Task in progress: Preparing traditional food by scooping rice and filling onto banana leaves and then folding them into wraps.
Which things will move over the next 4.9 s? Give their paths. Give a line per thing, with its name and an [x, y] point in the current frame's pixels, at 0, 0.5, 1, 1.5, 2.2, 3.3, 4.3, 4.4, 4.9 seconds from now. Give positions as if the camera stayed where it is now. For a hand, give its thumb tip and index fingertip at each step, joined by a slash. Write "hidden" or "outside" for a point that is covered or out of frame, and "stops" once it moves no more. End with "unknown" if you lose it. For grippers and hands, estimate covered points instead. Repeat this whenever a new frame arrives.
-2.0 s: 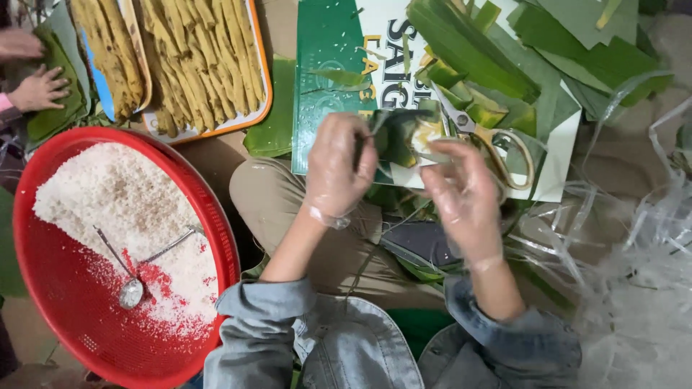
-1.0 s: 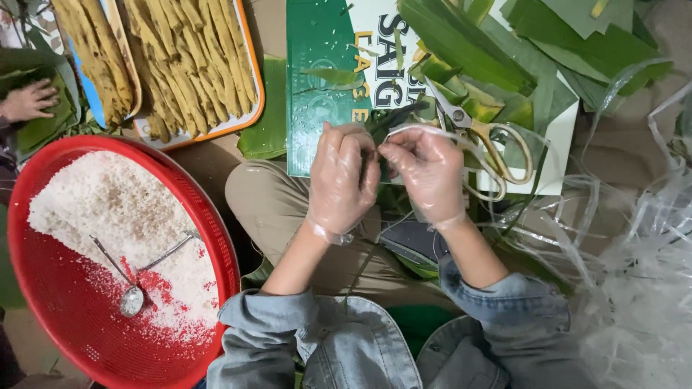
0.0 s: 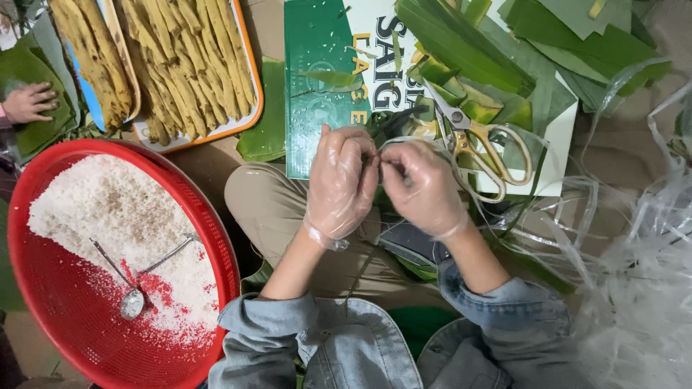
banana leaf rice roll: [384, 132] [380, 135] [376, 138] [379, 132] [372, 151] [361, 147] [356, 134] [352, 140] [354, 178]
gold-handled scissors: [474, 132] [474, 132] [474, 132] [474, 132] [474, 132] [474, 132] [496, 137] [493, 144] [497, 194]
small metal snips: [442, 125] hidden hidden hidden hidden [383, 170] hidden hidden [492, 124]
clear plastic tying string: [402, 140] [386, 157] [380, 163] [382, 153] [379, 174] [373, 169] hidden hidden hidden
left hand: [378, 156]/[374, 155] [382, 166]/[379, 159] [375, 170]/[378, 155] [376, 163]/[378, 158] [357, 179]/[360, 153] [364, 169]/[363, 171] [339, 151]/[338, 104] [338, 155]/[339, 112] [386, 192]/[362, 148]
right hand: [382, 162]/[382, 158] [394, 162]/[386, 163] [387, 163]/[378, 160] [389, 160]/[382, 168] [436, 137]/[443, 124] [391, 182]/[398, 174] [495, 168]/[527, 127] [497, 172]/[531, 126] [508, 231]/[468, 192]

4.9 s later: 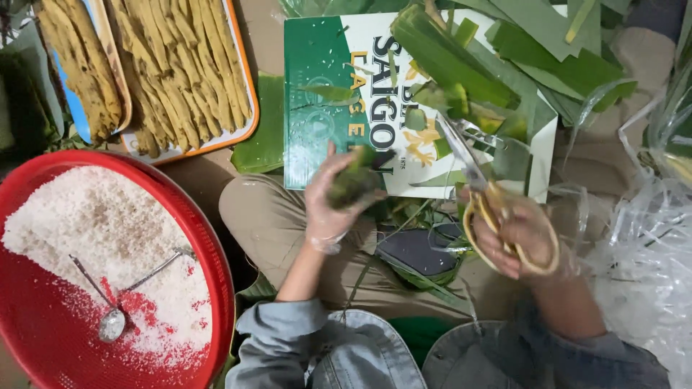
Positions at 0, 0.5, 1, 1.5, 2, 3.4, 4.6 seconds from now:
banana leaf rice roll: [351, 182] [382, 231] [394, 248] [388, 267] [336, 182] [379, 176] [362, 171]
gold-handled scissors: [487, 194] [453, 261] [447, 272] [453, 275] [480, 137] [463, 115] [463, 115]
left hand: [382, 196]/[360, 152] [392, 255]/[400, 231] [407, 267]/[412, 258] [405, 272]/[405, 263] [368, 188]/[353, 157] [404, 182]/[392, 141] [370, 179]/[386, 161]
right hand: [498, 228]/[460, 193] [446, 312]/[435, 225] [437, 286]/[440, 247] [442, 286]/[450, 262] [474, 157]/[500, 136] [392, 185]/[395, 163] [382, 203]/[361, 146]

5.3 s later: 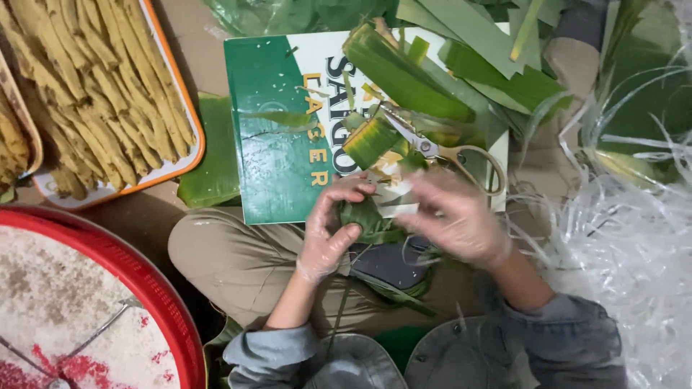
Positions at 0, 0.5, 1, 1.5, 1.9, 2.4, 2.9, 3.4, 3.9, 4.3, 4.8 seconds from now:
gold-handled scissors: [441, 156] [483, 130] [512, 166] [496, 106] stops
small metal snips: [439, 151] [439, 151] [439, 151] [437, 167] [436, 183] [422, 187] [409, 191] [434, 195] [389, 154] hidden hidden
trimmed banana leaf end: [370, 142] [370, 142] [370, 142] [370, 142] [370, 142] [408, 234] [384, 253] stops
yellowish narrow leaf scrap: [438, 128] [433, 89] [442, 81] [442, 81] [442, 81] [442, 81] [442, 81] [442, 81] [442, 81] [442, 81] [428, 195]
right hand: [398, 221]/[400, 182] [501, 146]/[506, 131] [528, 190]/[525, 170] [426, 162]/[427, 137] [439, 193]/[436, 175] [429, 225]/[416, 200] [415, 210]/[410, 189] [442, 208]/[426, 187] [380, 166]/[382, 139] [412, 206]/[420, 195] [457, 207]/[461, 223]

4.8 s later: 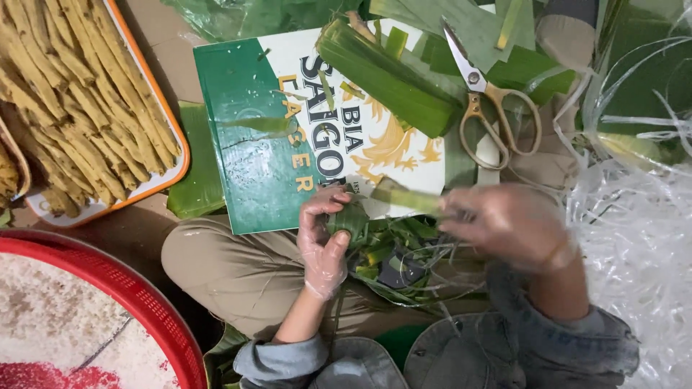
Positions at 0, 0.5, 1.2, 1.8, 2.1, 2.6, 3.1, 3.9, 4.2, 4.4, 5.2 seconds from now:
banana leaf rice roll: [348, 221] [347, 224] [345, 226] [338, 230] [332, 239] [329, 236] [337, 231] [353, 229] [355, 229] [349, 231] [348, 221]
light green banana leaf strip: hidden [361, 65] [362, 70] [365, 223] [335, 232] [333, 227] [331, 220] [352, 226] [354, 228] [349, 230] [347, 222]
left hand: [348, 234]/[339, 212] [349, 232]/[338, 211] [347, 234]/[337, 213] [340, 239]/[334, 214] [335, 240]/[330, 220] [334, 238]/[327, 218] [328, 241]/[328, 217] [365, 238]/[352, 208] [366, 238]/[354, 210] [365, 243]/[350, 213] [355, 236]/[360, 201]
right hand: [442, 210]/[447, 227] [398, 106]/[408, 78] [386, 107]/[395, 96] [379, 219]/[367, 210] [361, 246]/[349, 230] [350, 252]/[347, 220] [346, 255]/[336, 210] [384, 236]/[386, 216] [379, 237]/[383, 233] [402, 209]/[407, 207] [388, 204]/[385, 193]

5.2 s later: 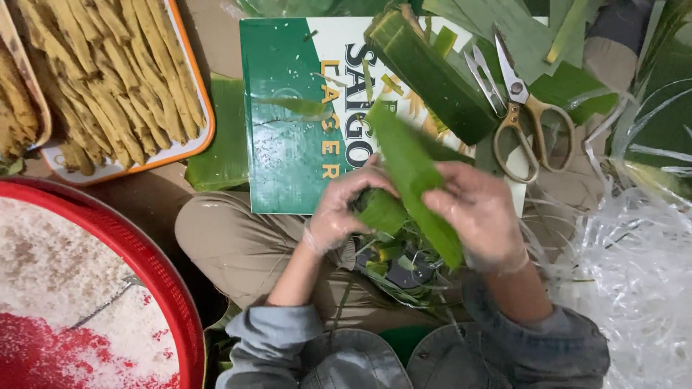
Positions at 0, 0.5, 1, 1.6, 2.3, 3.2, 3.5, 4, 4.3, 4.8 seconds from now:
banana leaf rice roll: [381, 211] [378, 206] [380, 207] [380, 200] [382, 208] [383, 210] [380, 217] [390, 213] [396, 217] [397, 214]
light green banana leaf strip: [415, 182] [393, 206] [384, 204] [381, 195] [383, 206] [381, 203] [380, 216] [390, 212] [396, 217] [397, 213]
left hand: [386, 226]/[396, 192] [379, 227]/[397, 192] [379, 223]/[397, 192] [372, 222]/[402, 184] [366, 216]/[396, 184] [355, 210]/[380, 167] [375, 240]/[398, 185] [416, 227]/[405, 193] [423, 233]/[409, 195] [424, 229]/[413, 196]
right hand: [426, 200]/[425, 188] [410, 233]/[403, 205] [390, 236]/[382, 199] [386, 235]/[378, 189] [379, 242]/[377, 191] [383, 235]/[376, 197] [386, 215]/[382, 188] [429, 246]/[419, 195] [411, 240]/[394, 192] [430, 240]/[430, 227]

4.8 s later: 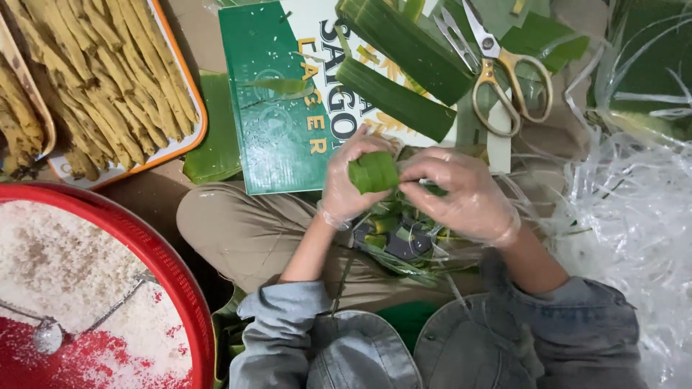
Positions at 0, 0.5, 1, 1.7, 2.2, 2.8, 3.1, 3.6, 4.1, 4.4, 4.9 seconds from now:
banana leaf rice roll: [373, 173] [367, 172] [362, 166] [363, 163] [359, 163] [366, 168] [366, 171] [370, 173] [383, 177] [387, 176] [416, 178]
light green banana leaf strip: [373, 172] [367, 171] [362, 166] [363, 163] [359, 163] [366, 168] [366, 171] [370, 173] [383, 177] [387, 176] [420, 178]
clear plastic tying string: hidden hidden hidden [498, 262] [494, 226] [460, 223] [399, 190] [461, 179] [412, 161] [395, 149] [426, 203]
left hand: [402, 184]/[387, 153] [398, 179]/[381, 153] [392, 170]/[383, 145] [390, 167]/[380, 144] [390, 166]/[378, 148] [398, 177]/[384, 150] [399, 179]/[383, 152] [395, 182]/[385, 152] [407, 183]/[394, 140] [409, 185]/[391, 133] [398, 169]/[408, 156]
right hand: [403, 189]/[400, 175] [398, 178]/[402, 173] [463, 254]/[460, 248] outside [538, 181]/[536, 165] [473, 181]/[475, 162] [398, 157]/[401, 108] [505, 179]/[503, 174] [414, 152]/[403, 145] [422, 155]/[409, 138] [386, 264]/[378, 244]

